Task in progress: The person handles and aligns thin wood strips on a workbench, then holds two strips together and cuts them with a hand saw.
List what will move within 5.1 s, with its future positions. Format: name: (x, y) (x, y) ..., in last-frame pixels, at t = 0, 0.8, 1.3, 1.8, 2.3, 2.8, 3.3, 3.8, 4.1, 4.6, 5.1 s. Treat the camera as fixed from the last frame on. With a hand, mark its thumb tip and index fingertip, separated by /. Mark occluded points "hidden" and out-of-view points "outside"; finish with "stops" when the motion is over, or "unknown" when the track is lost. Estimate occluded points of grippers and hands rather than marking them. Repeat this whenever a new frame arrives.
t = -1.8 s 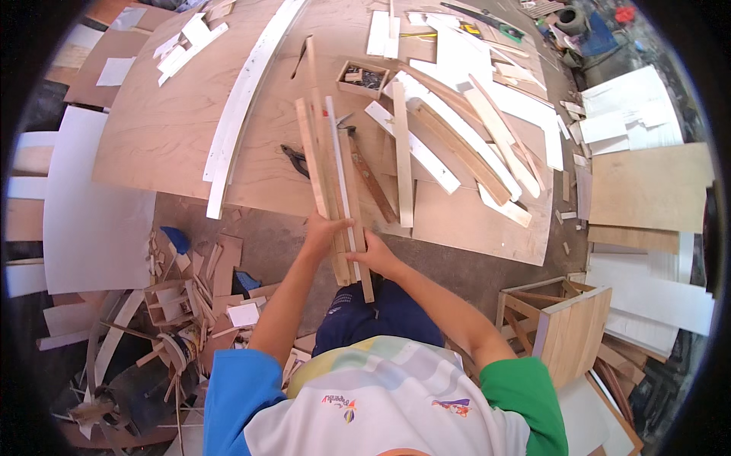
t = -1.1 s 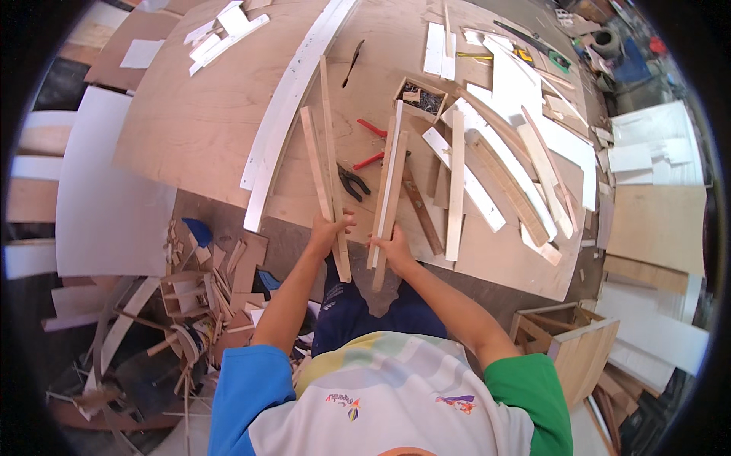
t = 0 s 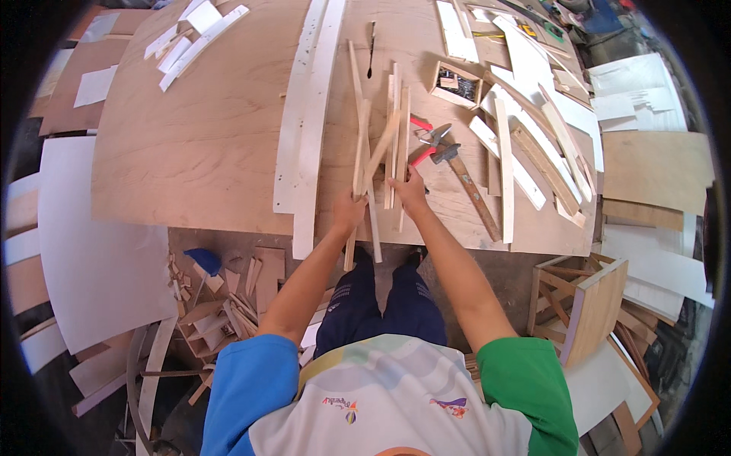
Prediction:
short pale wood strip: (359, 171) (354, 174) (346, 174) (355, 179) (350, 167) (351, 169) (352, 157) stops
short pale wood strip: (375, 162) (367, 166) (373, 184) (361, 167) (358, 163) (361, 165) (362, 157) stops
short tan wood strip: (403, 154) (419, 154) (370, 146) (365, 156) (375, 156) (371, 164) (370, 157) stops
short wood strip with white edge: (389, 139) (411, 143) stops
short wood strip with white edge: (395, 131) (427, 144) stops
long thin wood strip: (364, 146) (397, 130) stops
left hand: (367, 197)/(361, 191) (365, 185)/(364, 186) (354, 188)/(347, 183) (361, 197)/(354, 187) (361, 223)/(350, 195) (371, 247)/(358, 218) (372, 237)/(361, 213) (374, 239)/(365, 218) (375, 238)/(367, 220) stops
right hand: (390, 179)/(396, 166) (405, 197)/(416, 185) (380, 196)/(393, 178) (363, 194)/(373, 182) (382, 198)/(392, 186) (369, 203)/(381, 188) (370, 196)/(384, 180) (366, 194)/(380, 178) (367, 194)/(381, 178) (376, 193)/(387, 172) (374, 191)/(384, 175)

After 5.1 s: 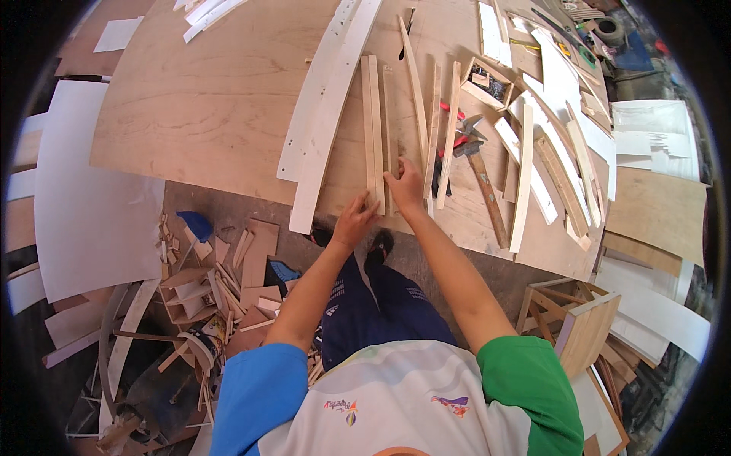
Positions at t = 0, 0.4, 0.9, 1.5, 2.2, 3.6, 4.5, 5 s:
short wood strip with white edge: (433, 132) (433, 132) (433, 132) (433, 132) (433, 132) (431, 128) (363, 148) (397, 151)
short wood strip with white edge: (451, 135) (451, 135) (451, 135) (451, 135) (451, 135) (441, 135) (404, 137) (414, 136)
left hand: (377, 217)/(378, 202) (378, 218)/(377, 203) (380, 218)/(376, 202) (381, 216)/(376, 202) (384, 216)/(382, 197) (428, 189)/(417, 173) (370, 216)/(369, 206) (398, 217)/(396, 207)
right hand: (385, 174)/(399, 160) (386, 179)/(393, 156) (383, 181)/(391, 158) (384, 177)/(392, 152) (382, 177)/(391, 152) (430, 203)/(434, 191) (405, 206)/(412, 191) (424, 200)/(433, 185)

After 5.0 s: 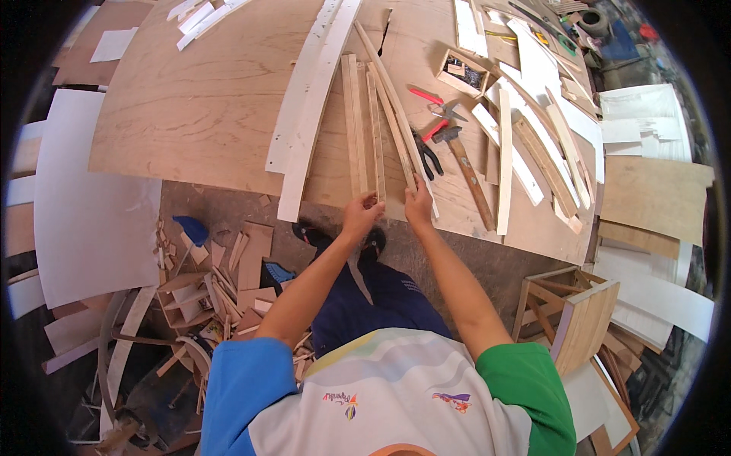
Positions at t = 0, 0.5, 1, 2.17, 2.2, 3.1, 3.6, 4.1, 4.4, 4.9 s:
short wood strip with white edge: (394, 128) (397, 118) (398, 127) (391, 129) (391, 129) (389, 128) (393, 127) (395, 130) (398, 133) (406, 140)
left hand: (382, 204)/(380, 195) (386, 200)/(381, 191) (390, 202)/(384, 175) (390, 206)/(387, 180) (390, 206)/(387, 180) (392, 201)/(387, 182) (396, 206)/(389, 185) (386, 198)/(386, 192) stops
right hand: (408, 188)/(416, 174) (403, 170)/(412, 165) (402, 195)/(412, 179) (400, 206)/(400, 179) (400, 206)/(400, 180) (398, 197)/(401, 186) (396, 196)/(397, 182) (392, 197)/(401, 187) (405, 200)/(404, 196) (401, 210)/(403, 206)

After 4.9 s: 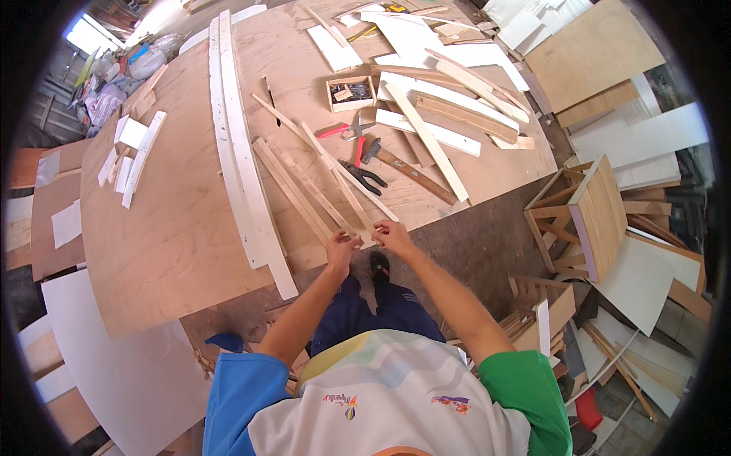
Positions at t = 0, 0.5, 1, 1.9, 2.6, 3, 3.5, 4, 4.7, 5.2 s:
short wood strip with white edge: (339, 180) (324, 184) stops
long thin wood strip: (327, 157) (327, 157) (327, 157) (327, 157) (318, 152) (340, 134) (406, 123) (440, 105) (437, 124) (395, 145)
wide pale wood slat: (429, 140) (429, 140) (429, 140) (429, 140) (408, 133) (415, 116) (446, 96) (469, 92) stops
left hand: (357, 234)/(351, 230) (354, 233)/(349, 231) (357, 233)/(354, 234) (400, 209)/(382, 201) (372, 207)/(357, 202) (392, 196)/(390, 195) (422, 176)/(431, 180) (446, 151)/(457, 155) (462, 179)/(458, 176) (437, 204)/(431, 197)
right hand: (372, 234)/(373, 229) (367, 233)/(368, 224) (379, 246)/(379, 237) (434, 200)/(440, 177) (434, 180)/(438, 161) (438, 167)/(438, 153) (462, 133)/(462, 116) (479, 119)/(481, 102) (444, 153)/(433, 152) (415, 183)/(405, 171)

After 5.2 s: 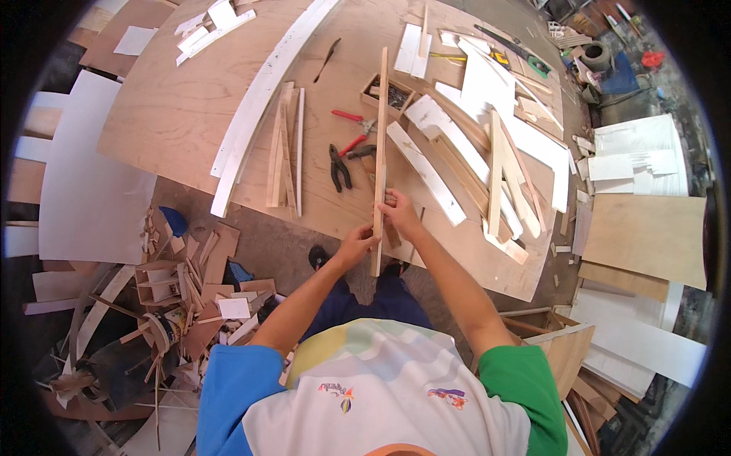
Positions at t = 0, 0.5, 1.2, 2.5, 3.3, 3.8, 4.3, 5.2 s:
long thin wood strip: (380, 160) (323, 162) (314, 153) stops
thin pinkish wood strip: (524, 168) (524, 168) (524, 168) (524, 168) (524, 168) (524, 175) (536, 184) (541, 146)
left hand: (380, 236)/(383, 228) (322, 235)/(321, 222) (296, 213)/(280, 198) (365, 211)/(366, 198) (508, 270)/(508, 259) (539, 220)/(527, 204) (544, 218)/(537, 202) (550, 191)/(543, 182)
right hand: (378, 205)/(382, 191) (325, 202)/(330, 190) (321, 198)/(327, 184) (375, 207)/(377, 197) (517, 300)/(517, 294) (554, 278)/(552, 273) (557, 246)/(553, 243) (568, 187)/(563, 179)

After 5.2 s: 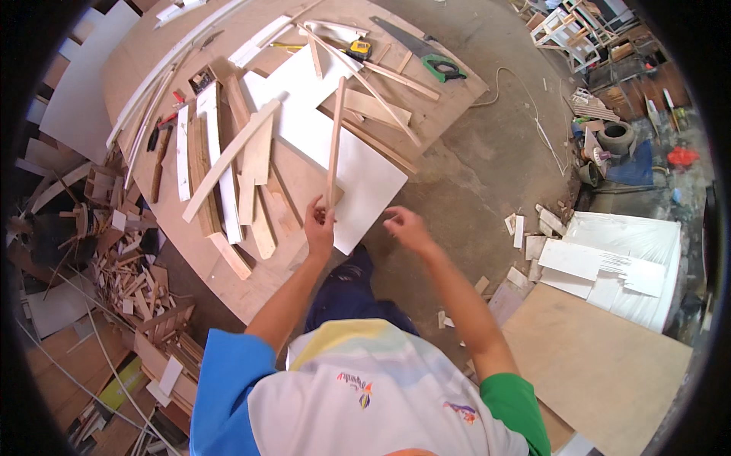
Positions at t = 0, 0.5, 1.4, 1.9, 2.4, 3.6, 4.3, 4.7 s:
thin pinkish wood strip: (335, 148) (318, 148) (316, 161) stops
long thin pale wood strip: (363, 81) (363, 81) (345, 76) (330, 93) (330, 109) (352, 120) stops
small wood strip with white side: (402, 80) (402, 80) (402, 80) (402, 80) (402, 80) (383, 143) (375, 113) (366, 100)
left hand: (332, 212)/(322, 196) (330, 224)/(319, 211) (411, 113)/(397, 113) (367, 104)/(379, 106) (362, 120)/(353, 119) (358, 150)/(346, 156) (373, 110)/(371, 108) (372, 100)/(364, 96)
right hand: (387, 223)/(388, 211) (413, 152)/(420, 135) (426, 135)/(422, 133) (427, 155)/(418, 143) (418, 136)/(412, 126) (421, 144)/(421, 140) (407, 146)/(405, 136) (398, 130)/(392, 126)

